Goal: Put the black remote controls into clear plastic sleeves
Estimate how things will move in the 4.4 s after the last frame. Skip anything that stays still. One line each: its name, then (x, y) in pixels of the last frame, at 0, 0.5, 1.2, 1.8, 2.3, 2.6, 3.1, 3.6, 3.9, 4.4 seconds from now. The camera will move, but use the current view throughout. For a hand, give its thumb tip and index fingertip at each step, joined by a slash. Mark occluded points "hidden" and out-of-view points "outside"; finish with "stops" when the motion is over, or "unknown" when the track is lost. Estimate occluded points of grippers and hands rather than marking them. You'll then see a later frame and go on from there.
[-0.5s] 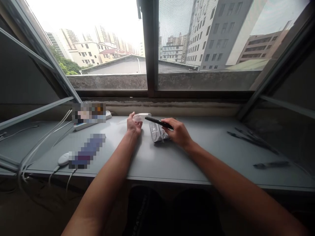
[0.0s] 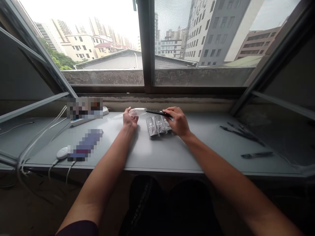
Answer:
black remote control: (159, 113) (161, 112) (158, 116) (158, 117) (157, 119) (154, 119) (155, 117) (154, 121) (154, 117) (153, 121)
clear plastic sleeve: (137, 112) (138, 112) (130, 110) (139, 113) (140, 110) (138, 110) (145, 112) (147, 113) (150, 111) (150, 118)
left hand: (131, 108)/(131, 109) (133, 110)/(133, 109) (139, 109)/(137, 107) (153, 111)/(152, 110) (154, 111)/(155, 109) (153, 110)/(152, 110) (145, 105)/(146, 105) (150, 107)/(150, 108) (153, 108)/(155, 107) (149, 109)/(150, 107)
right hand: (166, 116)/(161, 111) (168, 116)/(162, 109) (165, 119)/(159, 114) (163, 119)/(156, 113) (161, 122)/(155, 112) (158, 124)/(152, 119) (158, 122)/(154, 118) (155, 125)/(152, 116) (159, 121)/(155, 119) (156, 124)/(152, 120)

